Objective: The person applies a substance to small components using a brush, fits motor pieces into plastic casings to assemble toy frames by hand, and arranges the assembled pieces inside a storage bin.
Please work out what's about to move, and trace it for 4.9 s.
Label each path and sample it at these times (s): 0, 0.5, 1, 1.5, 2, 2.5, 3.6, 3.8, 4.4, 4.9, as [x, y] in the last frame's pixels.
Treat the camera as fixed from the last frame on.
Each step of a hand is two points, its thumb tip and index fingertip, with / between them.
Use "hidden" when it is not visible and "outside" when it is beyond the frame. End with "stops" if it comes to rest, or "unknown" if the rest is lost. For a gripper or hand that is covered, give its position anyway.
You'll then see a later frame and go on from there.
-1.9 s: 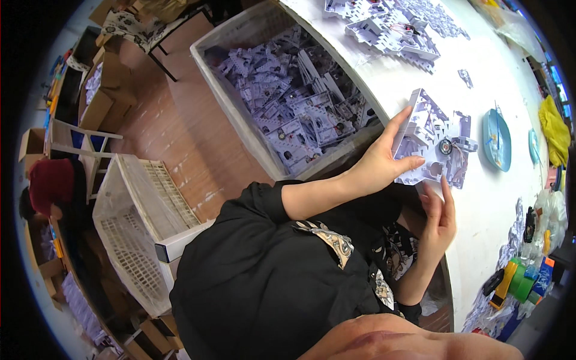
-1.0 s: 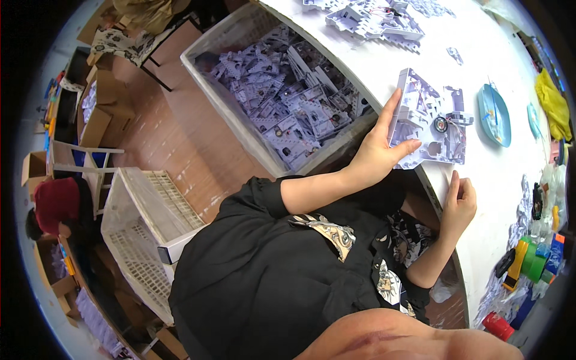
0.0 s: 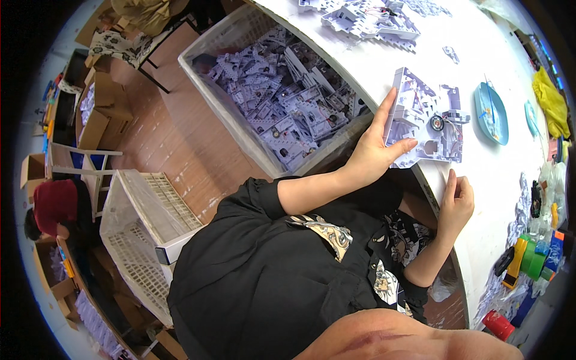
white plastic toy casing with motor: [426, 121] [433, 125] [183, 39] [247, 86] [223, 70] [234, 75] [240, 84] [238, 86] [237, 87] [242, 71]
left hand: [414, 144]/[391, 88] [417, 148]/[395, 89] [202, 30]/[182, 21] [250, 98]/[231, 96] [226, 79]/[210, 78] [239, 73]/[226, 70] [240, 93]/[226, 94] [236, 97]/[226, 100] [232, 97]/[231, 99] [236, 85]/[232, 86]
right hand: [451, 172]/[451, 188] [450, 173]/[450, 188] [335, 84]/[352, 92] [310, 80]/[316, 69] [321, 94]/[321, 76] [319, 100]/[322, 81] [325, 111]/[326, 91] stops

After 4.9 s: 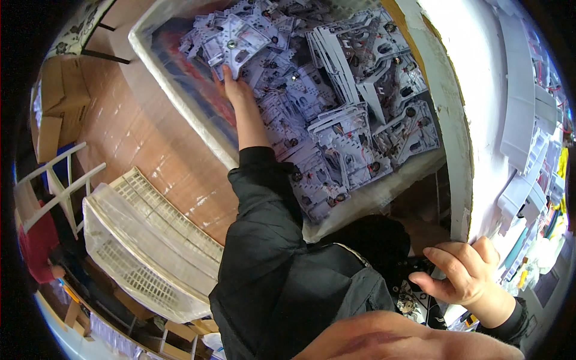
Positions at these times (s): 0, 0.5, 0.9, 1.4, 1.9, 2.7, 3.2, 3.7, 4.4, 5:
white plastic toy casing with motor: [232, 44] [228, 68] [231, 66] [235, 63] [235, 63] [234, 62] [233, 65] [237, 61] [225, 54] [216, 53]
left hand: [223, 67]/[217, 66] [216, 85]/[209, 91] [219, 86]/[209, 98] [261, 84]/[249, 83] [261, 97]/[248, 86] [244, 93]/[233, 85] [238, 97]/[234, 94] [240, 73]/[234, 64] [233, 71]/[223, 62] [214, 74]/[208, 71]

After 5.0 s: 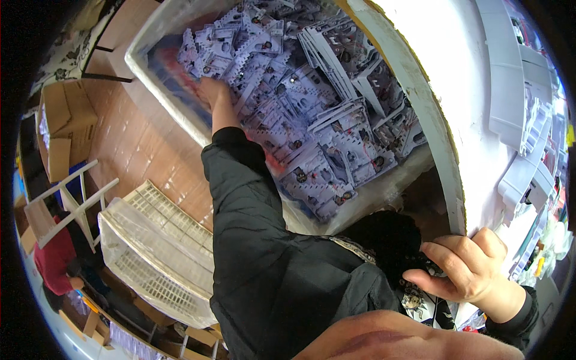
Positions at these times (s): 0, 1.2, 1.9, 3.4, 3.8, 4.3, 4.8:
white plastic toy casing with motor: [212, 63] [203, 76] [202, 78] hidden hidden hidden hidden
left hand: [213, 83]/[207, 81] [222, 89]/[219, 91] [221, 89]/[209, 95] [209, 83]/[207, 85] [236, 83]/[224, 83] unknown
right hand: [411, 267]/[430, 249] [414, 262]/[433, 245] [413, 265]/[431, 246] [410, 266]/[431, 247] [413, 256]/[438, 246] [402, 210]/[424, 187] [371, 172]/[375, 159]

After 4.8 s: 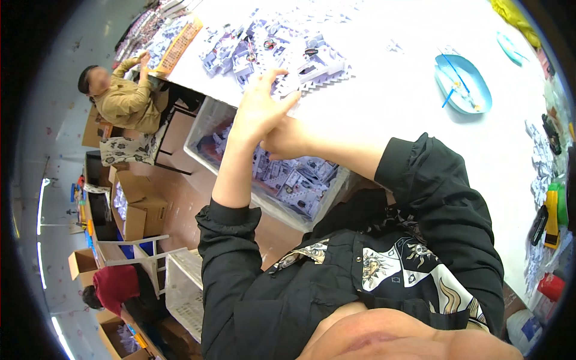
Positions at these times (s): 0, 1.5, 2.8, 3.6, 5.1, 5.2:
white plastic toy casing with motor: hidden [289, 80] [146, 243] [161, 302] [201, 296] [199, 300]
left hand: [299, 95]/[284, 72] [263, 89]/[259, 78] [136, 279]/[129, 273] [172, 315]/[169, 318] [217, 303]/[217, 306] [213, 303]/[213, 306]
right hand: [272, 151]/[272, 144] [275, 159]/[275, 145] [263, 129]/[267, 127] [283, 121]/[282, 124] [297, 100]/[290, 104] [299, 99]/[293, 102]

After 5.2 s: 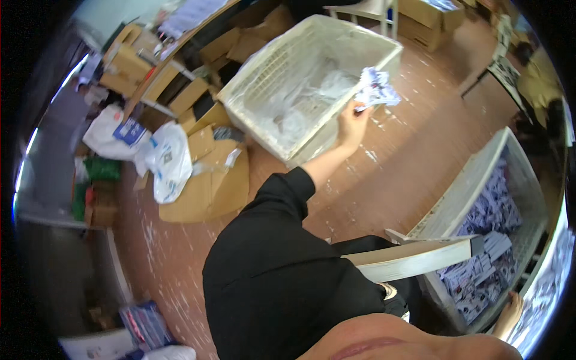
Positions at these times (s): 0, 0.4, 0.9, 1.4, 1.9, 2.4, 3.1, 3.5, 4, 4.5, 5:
white plastic toy casing with motor: [377, 89] [378, 86] [387, 88] [379, 89] [355, 39] [354, 46] [357, 48] [353, 61] [333, 25] [334, 28] [338, 57]
left hand: [369, 109]/[363, 106] [373, 105]/[366, 103] [386, 110]/[378, 108] [365, 103]/[359, 102] [345, 61]/[337, 59] [344, 65]/[336, 64] [343, 68]/[335, 67] [334, 66]/[328, 67] [306, 35]/[303, 38] [316, 32]/[310, 33] [317, 45]/[313, 46]

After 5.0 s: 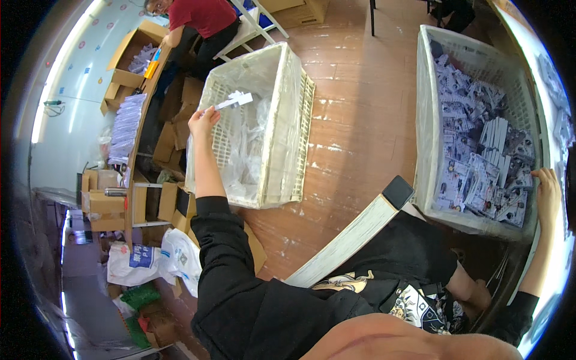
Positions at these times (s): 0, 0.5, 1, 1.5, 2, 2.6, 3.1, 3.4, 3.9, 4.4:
white plastic toy casing with motor: [235, 100] [253, 94] [233, 47] [234, 49] [267, 53] [408, 116] [408, 130] [399, 93] [407, 82] [400, 65]
left hand: [212, 105]/[211, 108] [233, 101]/[231, 102] [209, 92]/[212, 89] [211, 89]/[213, 85] [238, 86]/[235, 81] [374, 130]/[373, 127] [386, 143]/[384, 142] [363, 119]/[359, 113] [356, 101]/[358, 91] [392, 51]/[396, 38]
right hand: [544, 188]/[540, 175] [544, 185]/[541, 176] [543, 185]/[538, 177] [542, 185]/[539, 177] [536, 180]/[533, 167] [481, 145]/[477, 121] [451, 184]/[448, 178] [438, 157]/[438, 147] [427, 93]/[429, 77] [406, 80]/[415, 65]

